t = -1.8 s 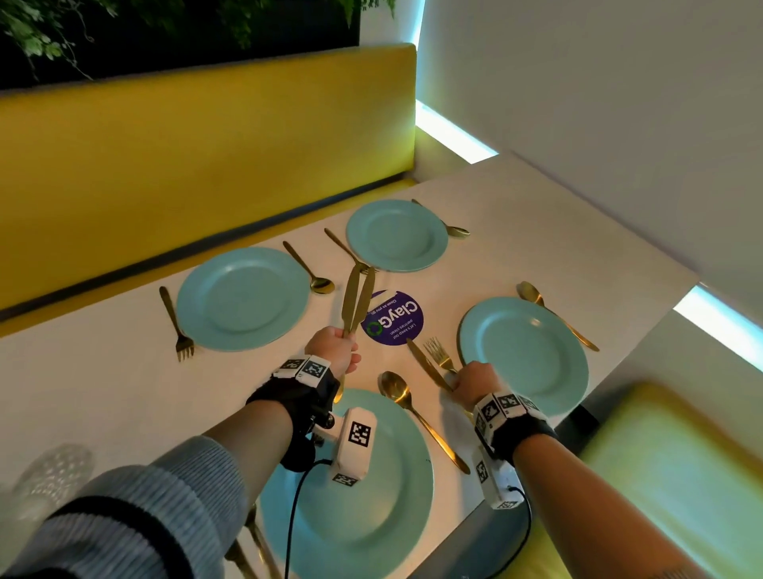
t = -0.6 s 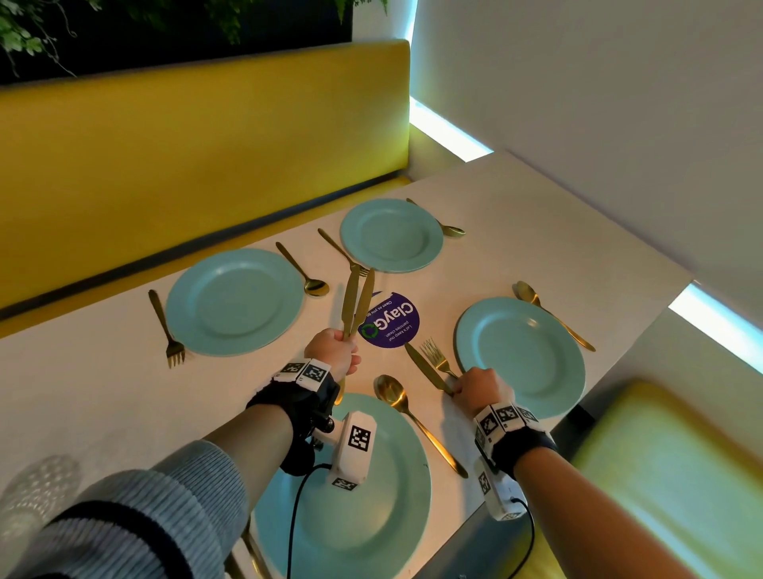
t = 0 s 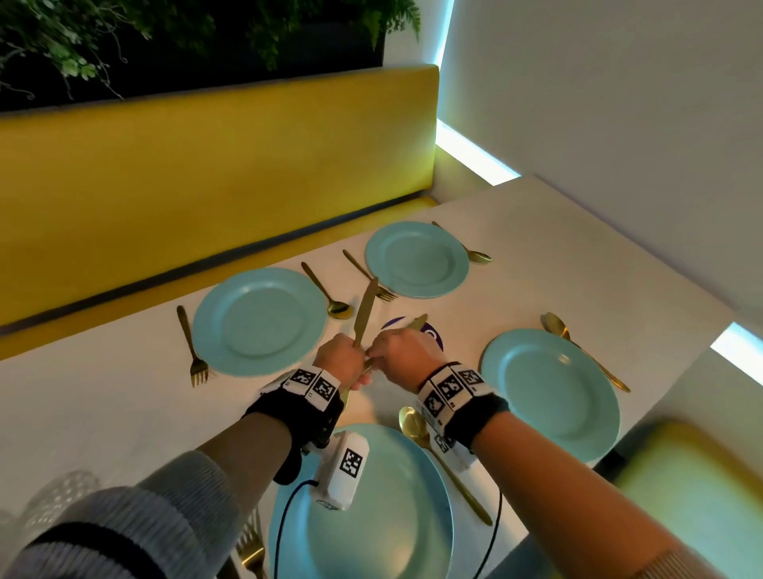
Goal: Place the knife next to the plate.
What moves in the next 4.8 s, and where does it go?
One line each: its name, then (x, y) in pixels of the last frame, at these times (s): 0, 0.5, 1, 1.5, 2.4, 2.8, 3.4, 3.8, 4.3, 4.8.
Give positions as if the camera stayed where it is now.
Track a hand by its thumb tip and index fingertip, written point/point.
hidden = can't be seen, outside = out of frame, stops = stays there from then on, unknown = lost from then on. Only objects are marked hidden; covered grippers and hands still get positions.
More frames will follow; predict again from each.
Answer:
gold knife: (405, 332) (361, 324) (359, 288) (351, 284) (349, 273) (352, 275) (361, 286) stops
gold knife: (360, 328) (289, 292) (259, 287) (265, 296) (262, 299) (263, 302) (236, 345) (215, 379) (183, 431) (171, 385)
left hand: (361, 354)/(364, 361) (301, 321)/(295, 311) (257, 300)/(266, 296) (259, 304)/(270, 300) (259, 306)/(267, 301) (259, 312)/(267, 307) (248, 372)/(244, 344) (123, 520)/(166, 454) (20, 391)/(46, 390) (22, 354)/(31, 356)
right hand: (372, 354)/(366, 353) (373, 324)/(376, 322) (362, 285)/(367, 279) (357, 287)/(364, 284) (350, 276)/(361, 270) (342, 272)/(361, 264) (249, 367)/(248, 363) (129, 520)/(148, 491) (156, 428)/(184, 423) (166, 366)/(184, 361)

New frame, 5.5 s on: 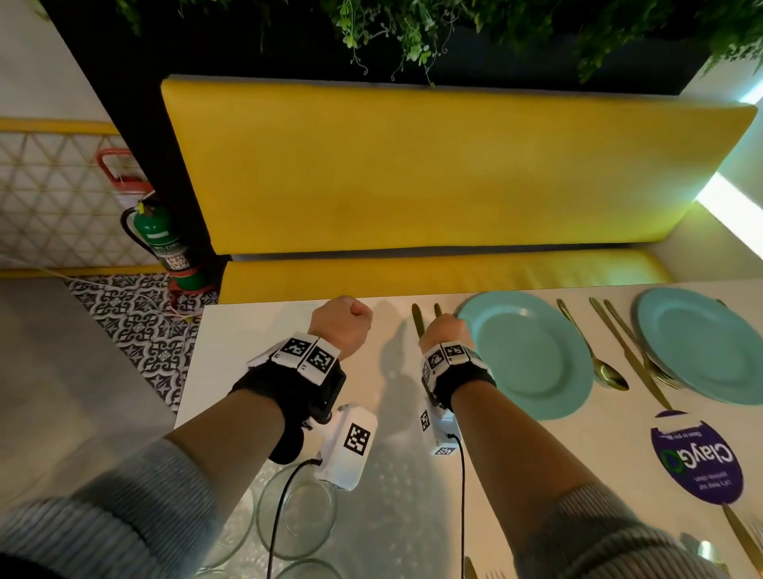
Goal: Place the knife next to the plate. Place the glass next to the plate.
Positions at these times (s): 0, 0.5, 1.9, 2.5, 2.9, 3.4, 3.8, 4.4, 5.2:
gold knife: (420, 325) (429, 323) (440, 362) stops
clear drinking glass: outside outside outside outside outside outside (740, 536) outside (756, 416)
clear drinking glass: (308, 571) (308, 571) (308, 571) outside outside outside outside outside outside
left hand: (364, 313)/(374, 316) (371, 312)/(380, 316) outside outside/(190, 555) outside/(221, 574) outside outside/(697, 504) outside/(730, 383) outside/(724, 400)
right hand: (436, 332)/(437, 338) (445, 334)/(445, 337) outside outside/(353, 558) outside outside outside outside outside

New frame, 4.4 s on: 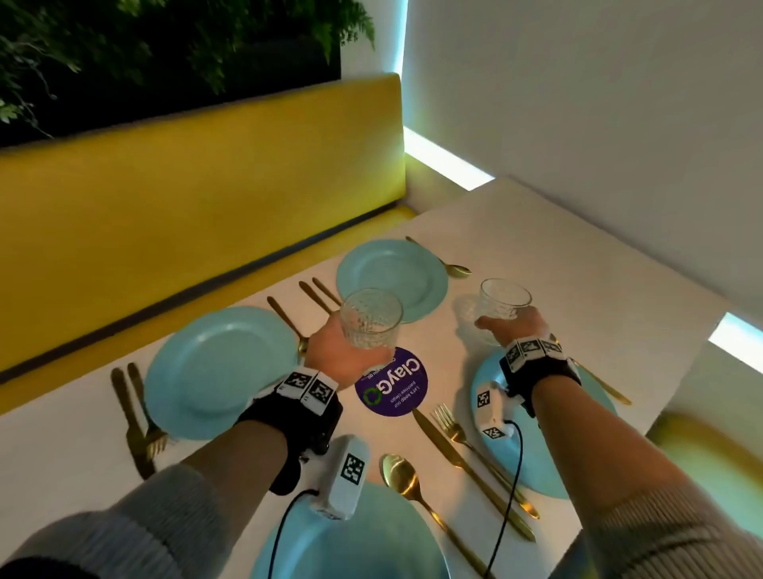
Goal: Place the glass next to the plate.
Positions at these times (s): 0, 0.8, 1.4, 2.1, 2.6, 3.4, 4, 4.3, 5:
clear drinking glass: (371, 320) (401, 329) (432, 343) (440, 341) stops
clear drinking glass: outside outside outside outside outside outside outside outside (191, 451)
clear drinking glass: outside outside outside outside outside outside outside (194, 545) (353, 401)
left hand: (397, 351)/(359, 317) (420, 357)/(388, 326) (448, 369)/(414, 332) (390, 435)/(356, 386) outside outside outside outside (212, 493)/(174, 439)
right hand: (475, 320)/(511, 318) (474, 313)/(516, 305) (499, 329)/(535, 310) (500, 384)/(533, 353) outside outside outside outside/(240, 512) (325, 425)/(377, 401)

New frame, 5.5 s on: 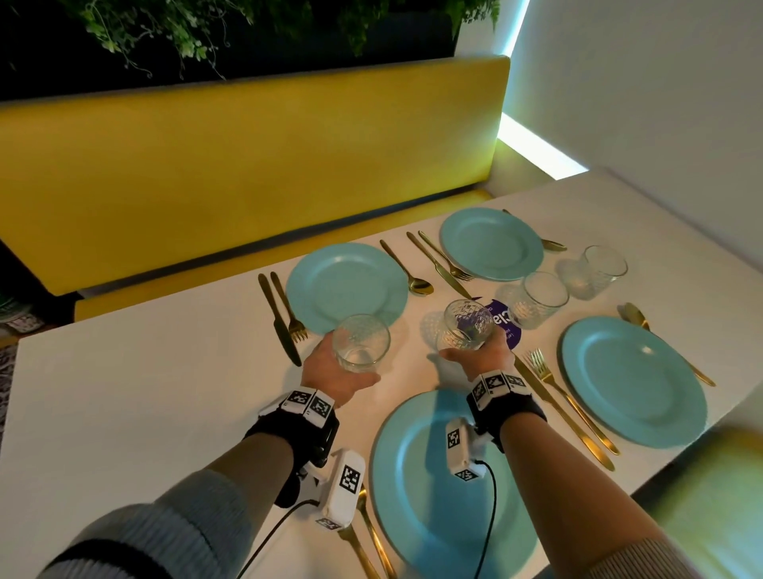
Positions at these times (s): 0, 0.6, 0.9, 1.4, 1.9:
clear drinking glass: (360, 345) (379, 362) (384, 362) stops
left hand: (379, 377)/(345, 332) (395, 395)/(363, 352) (398, 394)/(368, 351) (400, 391)/(367, 343) (398, 393)/(357, 344)
right hand: (441, 352)/(487, 331) (470, 366)/(512, 327) (472, 362)/(513, 323) stops

